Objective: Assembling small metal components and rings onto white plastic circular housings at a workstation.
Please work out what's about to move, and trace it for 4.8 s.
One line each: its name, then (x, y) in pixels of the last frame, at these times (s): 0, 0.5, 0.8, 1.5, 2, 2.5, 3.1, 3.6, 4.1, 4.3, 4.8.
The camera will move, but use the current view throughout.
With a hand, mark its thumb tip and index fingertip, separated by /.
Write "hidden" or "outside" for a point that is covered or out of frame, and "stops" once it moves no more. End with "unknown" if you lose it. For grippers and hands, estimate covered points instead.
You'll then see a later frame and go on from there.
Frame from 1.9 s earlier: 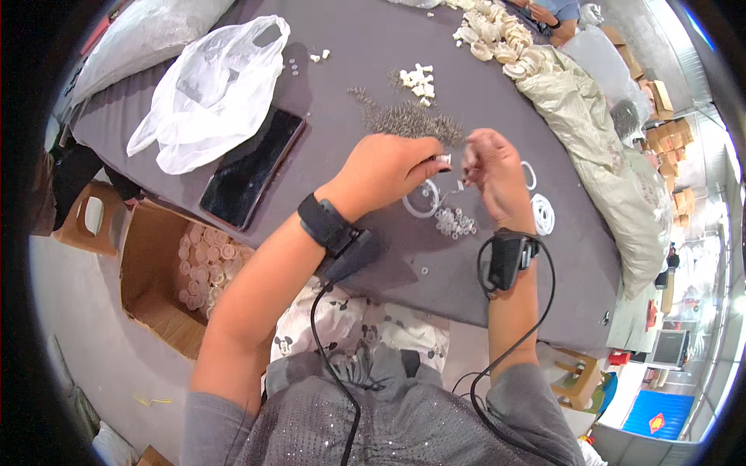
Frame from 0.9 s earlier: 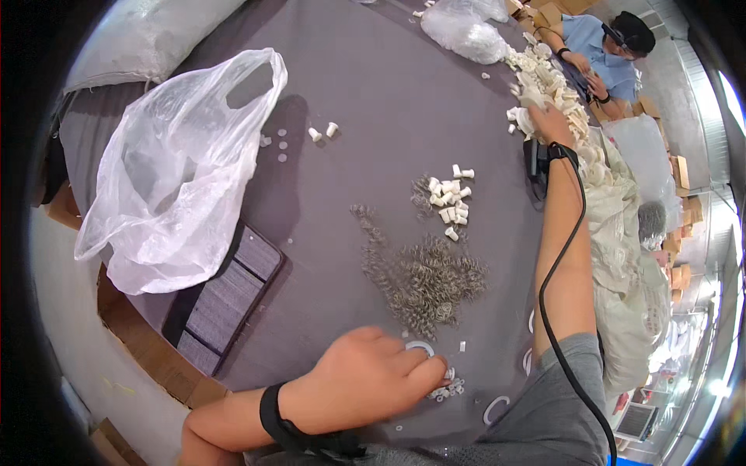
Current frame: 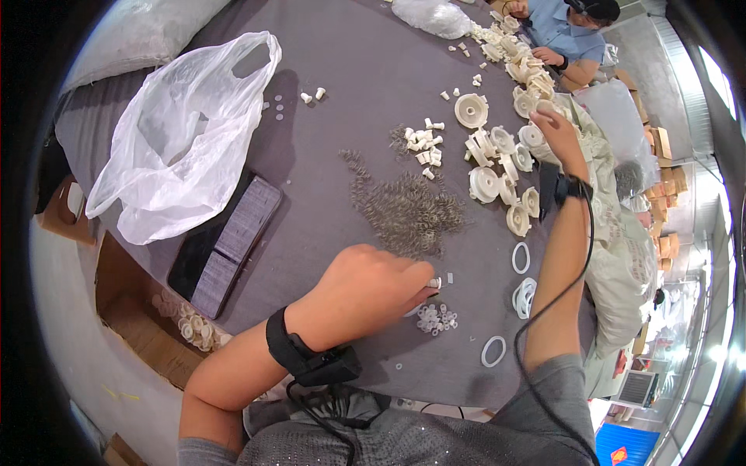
small white plastic plug: (435, 283) (433, 284) (431, 281) (432, 280) (420, 250) (397, 197) (453, 299) (524, 278) (527, 264) (530, 268) (513, 284)
white round plastic housing: (484, 184) (484, 184) (484, 184) (484, 184) (484, 184) (484, 184) (484, 184) (484, 184) (476, 264) (486, 264) (512, 269)
handful of white plastic housings: hidden hidden (536, 134) (527, 127) (481, 134) (497, 199) (509, 204) stops
left hand: (423, 294)/(414, 282) (425, 294)/(416, 282) (422, 293)/(415, 280) (423, 291)/(412, 281) (412, 261)/(406, 250) (395, 209)/(391, 201) (442, 300)/(445, 290) (475, 261)/(490, 238) (459, 261)/(483, 237) (468, 257)/(495, 235) (501, 237)/(510, 257)
right hand: (529, 119)/(536, 114) (511, 140)/(529, 126) (512, 142)/(532, 128) (531, 121)/(536, 133) (488, 139)/(491, 134) (504, 195)/(509, 176) (463, 309)/(457, 294) (529, 288)/(522, 278) (534, 271)/(532, 267) (538, 275)/(535, 272) (521, 294)/(516, 280)

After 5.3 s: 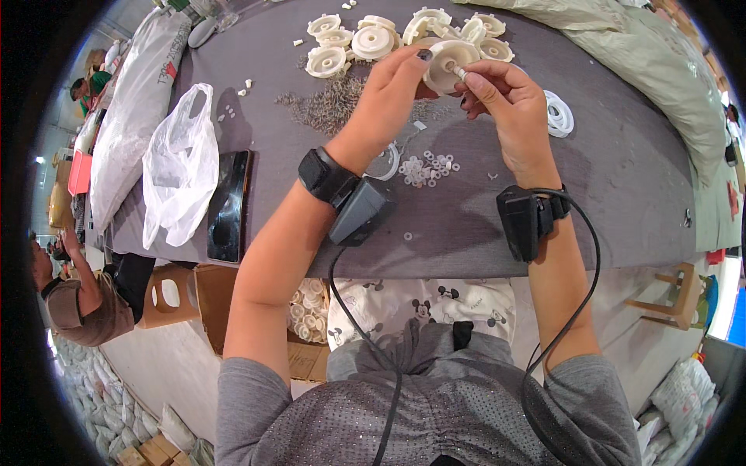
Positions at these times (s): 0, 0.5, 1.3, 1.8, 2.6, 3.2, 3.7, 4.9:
white round plastic housing: (450, 66) (451, 69) (450, 77) (379, 50) (408, 114) (414, 120) (439, 122) (427, 115)
left hand: (422, 58)/(443, 57) (458, 89)/(449, 70) (446, 85)/(444, 67) (367, 54)/(375, 34) (396, 119)/(421, 79) (401, 122)/(421, 85) (433, 128)/(458, 94) (426, 118)/(447, 90)
right hand: (473, 79)/(465, 70) (466, 82)/(463, 75) (459, 85)/(460, 77) (459, 152)/(460, 147) (436, 109)/(435, 96) (443, 113)/(435, 101) (474, 121)/(452, 108) (453, 108)/(442, 105)

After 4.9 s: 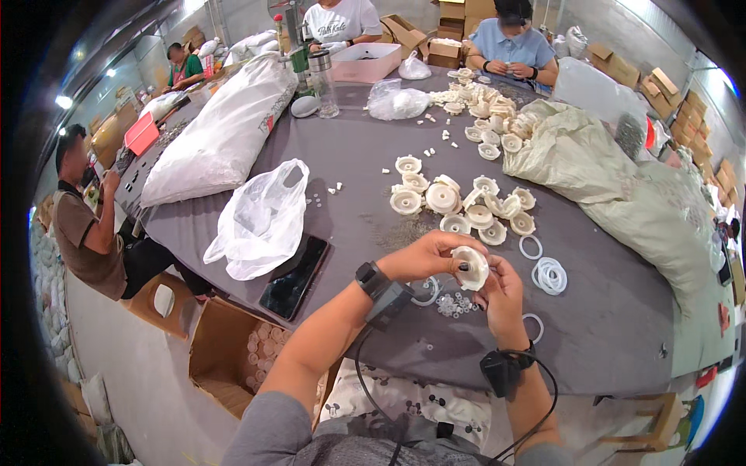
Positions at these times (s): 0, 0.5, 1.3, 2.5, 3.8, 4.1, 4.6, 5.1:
white round plastic housing: (469, 268) (465, 275) (463, 302) (463, 295) (465, 221) (440, 219) (435, 215) (324, 247)
left hand: (469, 271)/(485, 254) (460, 280)/(480, 263) (459, 298)/(475, 292) (459, 289)/(475, 282) (462, 223)/(467, 202) (439, 223)/(444, 203) (433, 218)/(436, 200) (321, 254)/(318, 229)
right hand: (486, 267)/(479, 263) (487, 271)/(480, 266) (480, 296)/(480, 287) (480, 298)/(483, 283) (517, 256)/(510, 258) (501, 257)/(497, 256) (497, 260)/(496, 261) (511, 255)/(509, 254)

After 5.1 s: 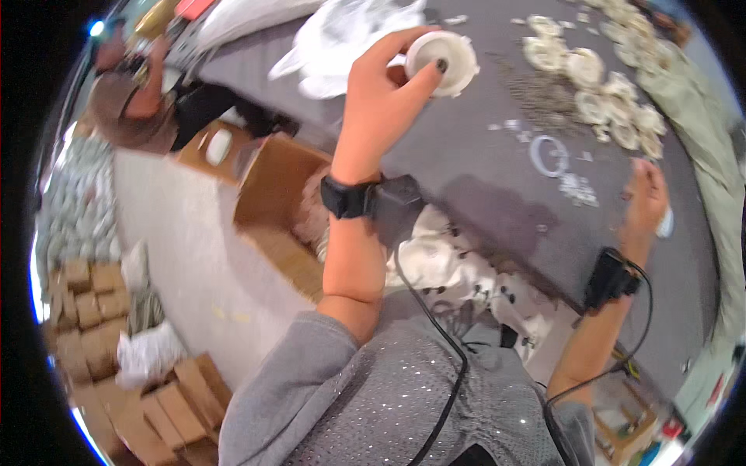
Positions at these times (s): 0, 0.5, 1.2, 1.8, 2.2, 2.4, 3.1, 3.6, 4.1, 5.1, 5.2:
white round plastic housing: (625, 135) (625, 135) (625, 135) (613, 128) (593, 102) (570, 116) (517, 93) (488, 91) (483, 93) (497, 109) (498, 109)
left hand: (437, 69)/(436, 41) (309, 210)/(309, 199) (531, 143)/(540, 126) (527, 138)/(535, 130) (540, 127)/(549, 107) (555, 123)/(554, 94) (499, 61)/(514, 86) (479, 60)/(491, 85) (468, 69)/(477, 77) (493, 88)/(501, 96) (494, 88)/(502, 96)
right hand: (639, 163)/(634, 162) (629, 157)/(626, 153) (596, 167)/(597, 165) (601, 129)/(606, 110) (604, 111)/(606, 108) (595, 118)/(586, 113) (598, 123)/(590, 122) (550, 127)/(556, 113) (560, 130)/(565, 122) unknown

